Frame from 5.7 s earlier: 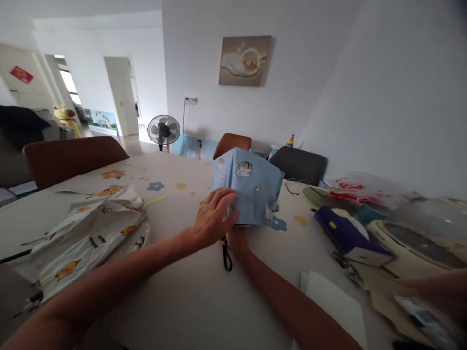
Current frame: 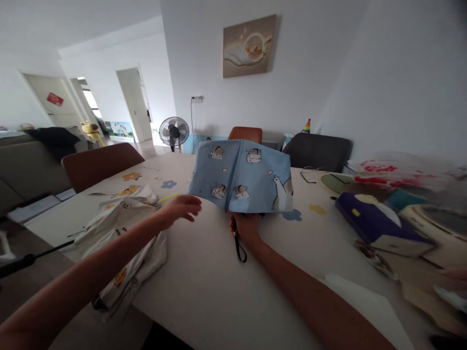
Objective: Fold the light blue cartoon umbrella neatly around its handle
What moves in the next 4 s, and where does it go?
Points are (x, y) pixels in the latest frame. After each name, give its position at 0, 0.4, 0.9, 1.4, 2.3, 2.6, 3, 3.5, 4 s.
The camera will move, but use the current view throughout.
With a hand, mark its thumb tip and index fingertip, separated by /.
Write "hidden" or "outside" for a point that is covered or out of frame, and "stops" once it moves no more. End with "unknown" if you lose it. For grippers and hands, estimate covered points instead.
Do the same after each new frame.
light blue cartoon umbrella: (242, 180) (243, 180) (245, 181) (237, 180) (232, 181) (230, 180) (234, 180) (238, 181) (232, 182)
left hand: (204, 209)/(202, 204) (230, 201)/(229, 203) (229, 196)/(227, 197) (230, 203)/(227, 202) (228, 206)/(228, 212) (226, 203)/(223, 201) (197, 185)/(197, 186) (191, 187)/(192, 190) (191, 169)/(191, 165)

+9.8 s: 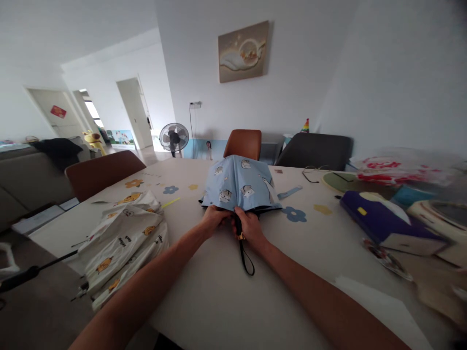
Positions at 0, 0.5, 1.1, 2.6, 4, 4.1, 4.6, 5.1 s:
light blue cartoon umbrella: (238, 187) (245, 185) (256, 189) (247, 187) stops
left hand: (232, 213)/(230, 217) (226, 220)/(223, 225) (274, 162)/(292, 159) (226, 149)/(234, 145) (218, 194)/(219, 193) (216, 190)/(217, 193) (204, 184)/(205, 188) (204, 195)/(208, 179)
right hand: (235, 207)/(233, 222) (236, 208)/(235, 223) (237, 210)/(236, 221) (234, 217)/(234, 222) stops

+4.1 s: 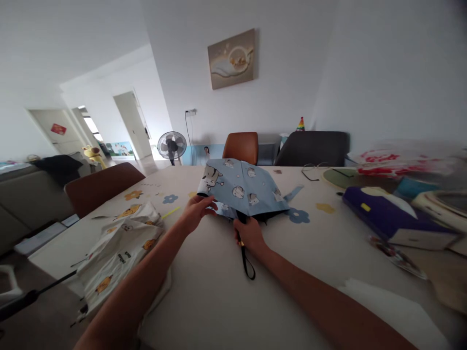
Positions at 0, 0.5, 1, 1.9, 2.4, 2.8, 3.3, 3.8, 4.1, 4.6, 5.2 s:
light blue cartoon umbrella: (241, 191) (241, 192) (243, 193) (242, 194) (241, 192) (240, 191) (245, 184) (234, 187) (233, 187) (233, 190) (259, 190)
left hand: (213, 198)/(215, 200) (201, 192)/(203, 196) (202, 203)/(206, 187) (234, 219)/(244, 213) (233, 218)/(244, 210) (227, 212)/(237, 206) (235, 209)/(236, 213) (232, 211)/(234, 222) (232, 213)/(233, 223) (235, 215)/(234, 229) (229, 204)/(230, 205)

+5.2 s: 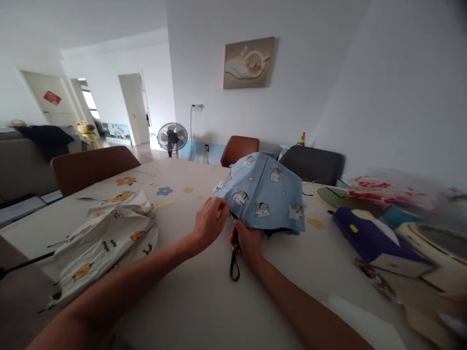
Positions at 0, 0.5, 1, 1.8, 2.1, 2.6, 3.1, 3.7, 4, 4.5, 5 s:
light blue cartoon umbrella: (259, 195) (256, 191) (228, 199) (227, 200) (227, 202) (226, 202) (230, 203) (224, 201) (223, 201) (228, 204) (229, 202)
left hand: (228, 205)/(228, 206) (245, 194)/(233, 179) (216, 172)/(214, 170) (215, 176)/(201, 165) (242, 187)/(246, 176) (257, 202)/(260, 200) (270, 188)/(268, 191) (258, 215)/(269, 199) (266, 206)/(266, 203) (250, 175)/(259, 174) (214, 185)/(225, 182)
right hand: (235, 221)/(234, 231) (225, 228)/(227, 239) (214, 239)/(217, 245) (213, 237)/(215, 248) (213, 239)/(214, 246) (213, 238)/(216, 245) stops

